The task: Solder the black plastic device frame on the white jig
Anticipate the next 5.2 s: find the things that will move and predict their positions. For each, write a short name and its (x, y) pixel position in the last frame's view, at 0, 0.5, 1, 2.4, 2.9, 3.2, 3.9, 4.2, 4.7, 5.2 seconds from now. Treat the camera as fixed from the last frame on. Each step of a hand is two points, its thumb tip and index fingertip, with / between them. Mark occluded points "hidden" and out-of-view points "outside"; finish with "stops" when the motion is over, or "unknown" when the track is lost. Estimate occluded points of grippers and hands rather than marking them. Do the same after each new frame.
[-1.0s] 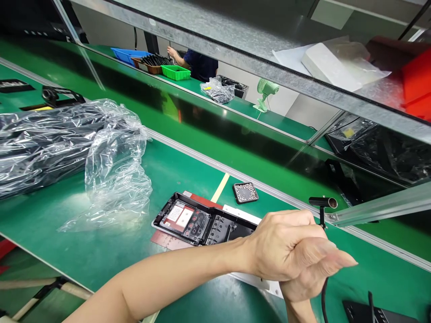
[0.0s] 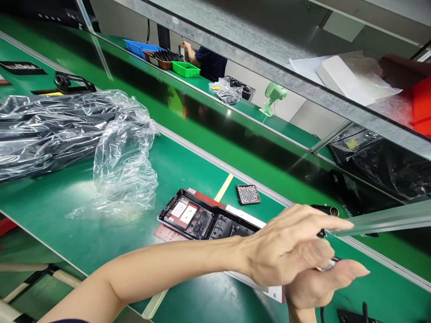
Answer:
yellow-handled soldering iron: (315, 263) (303, 258) (299, 257) (299, 258) (299, 258) (299, 258) (300, 261) stops
left hand: (340, 251)/(353, 225) (240, 258)/(239, 239) (234, 275)/(238, 243) (234, 280)/(239, 243) (234, 276)/(238, 249) stops
right hand: (358, 264)/(297, 258) (398, 297)/(300, 264) (399, 296)/(297, 262) (389, 297)/(297, 264) (395, 304)/(298, 264) (364, 272)/(298, 262) (395, 300)/(295, 264) (398, 305)/(295, 265) (402, 304)/(297, 266) (400, 301)/(296, 268)

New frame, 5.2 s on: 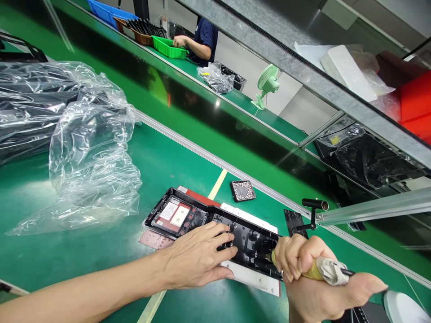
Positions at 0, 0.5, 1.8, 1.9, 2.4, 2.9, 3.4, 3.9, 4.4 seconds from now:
yellow-handled soldering iron: (310, 267) (317, 269) (323, 263) (319, 263) (310, 261) (307, 260) (305, 258) (307, 258) (307, 269)
right hand: (420, 309)/(304, 273) (415, 294)/(312, 280) outside/(331, 272) outside/(326, 271) (417, 287)/(312, 269) (414, 289)/(309, 267) (410, 284)/(307, 266) (406, 284)/(306, 265) (422, 305)/(309, 280)

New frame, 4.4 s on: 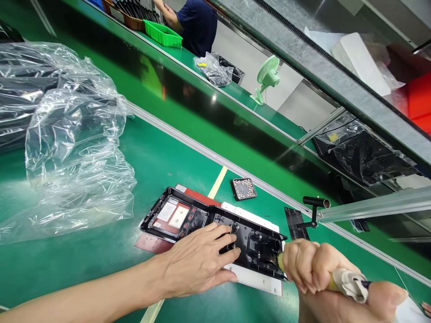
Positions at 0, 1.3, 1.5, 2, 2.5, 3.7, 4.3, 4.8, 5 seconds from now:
yellow-handled soldering iron: (320, 276) (321, 247) (319, 245) (313, 236) (329, 240) (329, 234) (327, 233) (322, 232) (321, 230)
left hand: (236, 279)/(239, 252) (235, 278)/(238, 253) (236, 278)/(239, 253) (233, 276)/(239, 253) (240, 272)/(249, 250) (363, 231)/(348, 232) (358, 229)/(339, 234) (355, 227)/(337, 233) (349, 225)/(337, 232)
right hand: outside/(322, 288) outside/(330, 252) (428, 261)/(327, 250) (383, 231)/(315, 240) (364, 227)/(312, 237) (365, 233)/(306, 233) (362, 234)/(305, 234) stops

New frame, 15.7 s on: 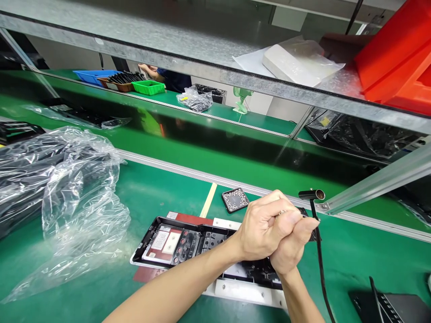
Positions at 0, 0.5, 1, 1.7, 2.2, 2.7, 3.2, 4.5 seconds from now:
left hand: (300, 214)/(303, 228) (303, 218)/(306, 228) (302, 217)/(305, 228) (304, 218)/(305, 229) (304, 219)/(304, 231) (304, 218)/(305, 231) (304, 220)/(304, 230) (307, 223)/(306, 233)

